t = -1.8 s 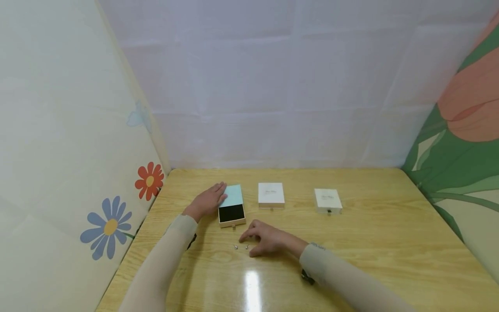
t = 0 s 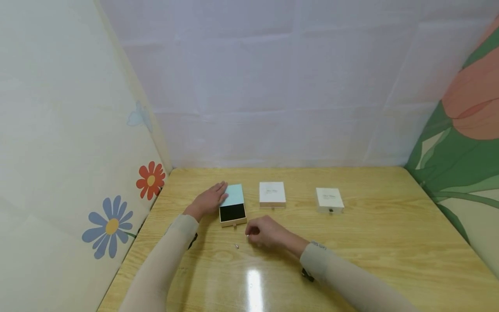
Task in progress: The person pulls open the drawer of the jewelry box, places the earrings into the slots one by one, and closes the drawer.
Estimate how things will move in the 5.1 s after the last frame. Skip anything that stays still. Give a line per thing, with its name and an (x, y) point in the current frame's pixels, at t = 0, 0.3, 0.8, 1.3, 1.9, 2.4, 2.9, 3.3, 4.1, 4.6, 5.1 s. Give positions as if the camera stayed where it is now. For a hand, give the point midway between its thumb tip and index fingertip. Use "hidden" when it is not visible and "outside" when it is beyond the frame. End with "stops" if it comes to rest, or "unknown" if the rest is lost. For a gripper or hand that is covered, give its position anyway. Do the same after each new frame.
small silver stud earring: (248, 237) (248, 232) (244, 224) (241, 216) (237, 213) stops
right hand: (251, 241) (250, 237) (247, 227) (243, 218) (240, 214) stops

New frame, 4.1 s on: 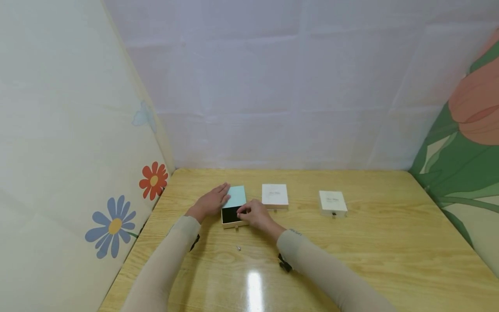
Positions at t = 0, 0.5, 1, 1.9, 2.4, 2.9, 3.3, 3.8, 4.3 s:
right hand: (240, 217) (241, 217) (241, 218) (242, 218) (241, 226) (240, 239) (241, 249) stops

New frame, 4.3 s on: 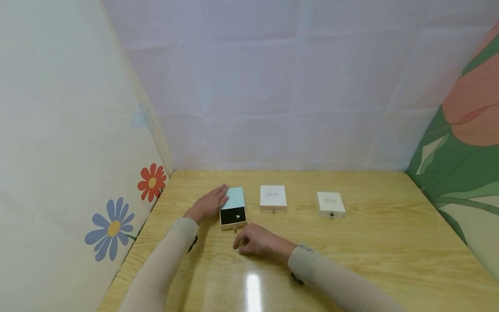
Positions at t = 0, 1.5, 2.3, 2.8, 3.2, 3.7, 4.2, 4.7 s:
small silver stud earring: (238, 250) (235, 230) (231, 223) (230, 220) stops
right hand: (239, 254) (237, 234) (235, 224) (232, 222) stops

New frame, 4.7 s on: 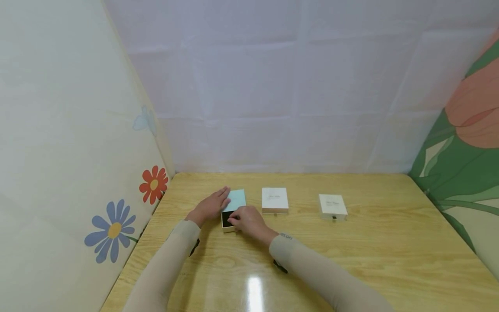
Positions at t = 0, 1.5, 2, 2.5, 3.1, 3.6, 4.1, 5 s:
right hand: (231, 223) (234, 221) (232, 223) (233, 223) (233, 223) (233, 223) (235, 221) (240, 237)

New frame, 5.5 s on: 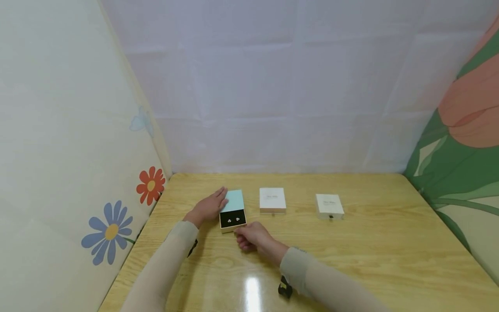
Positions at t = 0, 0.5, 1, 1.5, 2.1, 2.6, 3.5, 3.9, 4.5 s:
right hand: (238, 237) (236, 236) (236, 235) (236, 232) (235, 229) (235, 225) (235, 222) stops

